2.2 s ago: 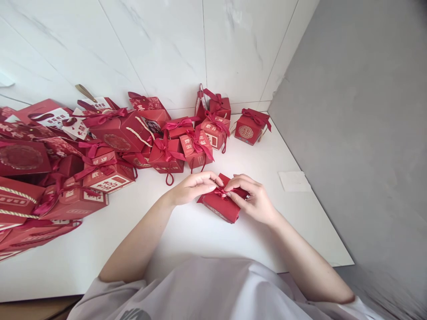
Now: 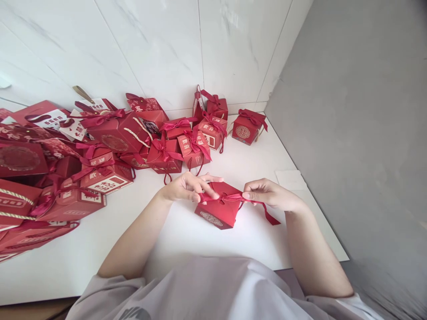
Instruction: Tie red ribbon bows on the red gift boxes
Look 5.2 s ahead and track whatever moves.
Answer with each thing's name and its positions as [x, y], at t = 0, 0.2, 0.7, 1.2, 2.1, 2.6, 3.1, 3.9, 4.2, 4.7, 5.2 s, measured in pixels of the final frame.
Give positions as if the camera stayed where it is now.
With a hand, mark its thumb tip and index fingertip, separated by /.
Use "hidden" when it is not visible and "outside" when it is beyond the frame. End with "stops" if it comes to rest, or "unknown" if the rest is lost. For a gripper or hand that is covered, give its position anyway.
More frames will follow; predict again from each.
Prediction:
red satin ribbon: [230, 198] [229, 197] [224, 194] [223, 198] [222, 196] [224, 197] [223, 199] [216, 195] [217, 195] [222, 194] [224, 195]
left hand: [201, 201]/[198, 204] [211, 196]/[208, 201] [219, 191]/[217, 196] [218, 193]/[217, 197] [218, 197]/[219, 199] [218, 196]/[218, 200] [218, 194]/[217, 201] [221, 204]/[224, 199] [224, 202]/[223, 202] [222, 200]/[221, 204] [220, 195]/[222, 200]
right hand: [243, 197]/[251, 205] [244, 197]/[250, 205] [240, 193]/[233, 199] [231, 198]/[227, 206] [233, 197]/[224, 199] [231, 213]/[237, 213] [239, 205]/[241, 209] [224, 197]/[215, 196] [224, 198]/[215, 196] [226, 200]/[226, 193] [224, 201]/[231, 202]

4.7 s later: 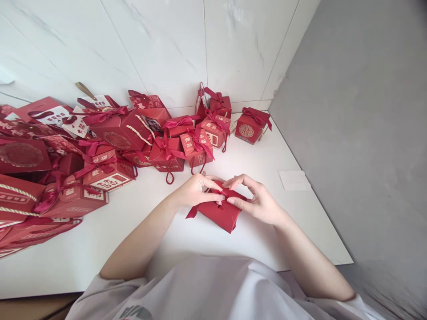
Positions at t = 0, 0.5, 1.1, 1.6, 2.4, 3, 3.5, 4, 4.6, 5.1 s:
red satin ribbon: [225, 194] [227, 195] [223, 192] [223, 194] [222, 197] [220, 197] [220, 197] [225, 196] [221, 197] [219, 200]
left hand: [225, 199]/[224, 203] [223, 195]/[225, 199] [227, 198]/[224, 200] [224, 194]/[218, 193] [223, 195]/[220, 195] [222, 193]/[225, 194] [219, 202]/[225, 197] [218, 193]/[224, 199] [217, 196]/[220, 202] [211, 196]/[207, 195]
right hand: [229, 200]/[229, 193] [227, 201]/[234, 202] [227, 191]/[228, 197] [230, 194]/[230, 196] [226, 198]/[227, 198] [231, 201]/[222, 205] [232, 202]/[225, 207] [227, 200]/[225, 198] [222, 197]/[218, 195] [223, 196]/[223, 200]

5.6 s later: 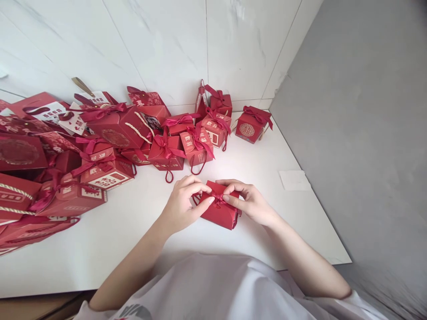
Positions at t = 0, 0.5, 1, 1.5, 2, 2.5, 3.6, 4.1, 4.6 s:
red satin ribbon: [219, 199] [222, 201] [223, 195] [215, 191] [222, 201] stops
left hand: [210, 196]/[210, 195] [207, 200]/[206, 204] [204, 196]/[202, 200] [211, 196]/[210, 198] [208, 196]/[213, 187] [215, 201]/[213, 200] [214, 205]/[211, 201] [216, 205]/[213, 201] [217, 201]/[212, 204]
right hand: [224, 197]/[224, 201] [229, 192]/[231, 198] [237, 187]/[240, 194] [221, 205]/[218, 199] [244, 211]/[233, 216] [230, 191]/[233, 197] [238, 204]/[241, 205] [233, 205]/[238, 207] [234, 202]/[230, 201]

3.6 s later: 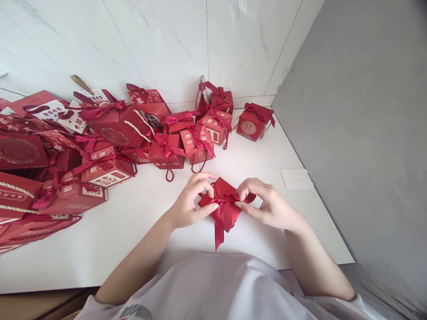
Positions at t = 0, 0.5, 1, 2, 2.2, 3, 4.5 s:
small red gift box: [222, 203] [222, 203] [222, 203] [221, 204] [221, 204] [221, 202] [212, 202]
red satin ribbon: [223, 203] [223, 203] [222, 202] [221, 202] [221, 202] [219, 198] [210, 198]
left hand: [215, 204]/[212, 200] [216, 204]/[213, 200] [217, 200]/[212, 204] [213, 197]/[206, 207] [212, 194]/[204, 204] [212, 193]/[204, 205] [205, 190]/[200, 200]
right hand: [239, 203]/[242, 205] [234, 205]/[238, 206] [235, 201]/[231, 201] [236, 201]/[230, 201] [237, 200]/[232, 201] [247, 194]/[241, 197] [213, 192]/[218, 194]

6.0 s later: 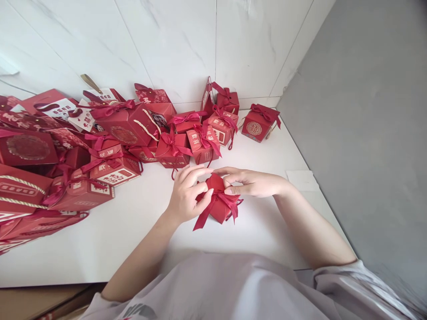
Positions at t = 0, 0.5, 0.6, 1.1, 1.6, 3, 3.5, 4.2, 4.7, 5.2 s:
small red gift box: [219, 199] [218, 198] [218, 198] [218, 198] [216, 198] [222, 187] [223, 186] [224, 188] [224, 192] [226, 199]
red satin ribbon: [218, 196] [216, 194] [216, 194] [217, 194] [217, 195] [220, 183] [223, 183] [224, 186] [222, 187] [226, 199]
left hand: [209, 190]/[205, 197] [208, 187]/[203, 199] [209, 188]/[202, 200] [208, 185]/[204, 200] [205, 188]/[200, 197] [201, 180]/[197, 183] [204, 186]/[197, 195] [214, 192]/[214, 180] [206, 185]/[204, 179] [213, 200]/[201, 198]
right hand: [227, 193]/[236, 198] [226, 196]/[231, 194] [226, 193]/[231, 195] [226, 195]/[237, 195] [225, 192]/[236, 196] [234, 179]/[239, 186] [235, 176]/[240, 184] [236, 189]/[235, 192] [220, 187]/[215, 183] [227, 209]/[226, 204]

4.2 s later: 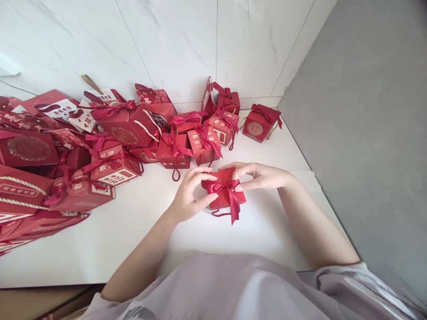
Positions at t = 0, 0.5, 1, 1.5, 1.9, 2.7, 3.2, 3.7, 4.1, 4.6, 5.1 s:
small red gift box: [225, 189] [225, 193] [227, 200] [231, 199] [218, 190] [210, 186] [210, 184] [216, 189] [216, 190] [218, 200] [219, 200]
red satin ribbon: [225, 187] [223, 188] [227, 200] [229, 190] [219, 179] [212, 182] [209, 180] [216, 188] [216, 189] [218, 198] [220, 198]
left hand: [215, 193]/[215, 180] [207, 186]/[205, 179] [214, 201]/[202, 199] [214, 190]/[209, 198] [205, 183]/[198, 195] [204, 203]/[198, 214] [198, 186]/[196, 198] unknown
right hand: [237, 190]/[236, 193] [221, 188]/[216, 184] [228, 210]/[227, 205] [227, 186]/[221, 193] [227, 177]/[212, 168] [227, 168]/[223, 171] [218, 190]/[221, 187] [230, 184]/[234, 184] [229, 187]/[231, 195] [226, 203]/[235, 201] [229, 196]/[233, 206]

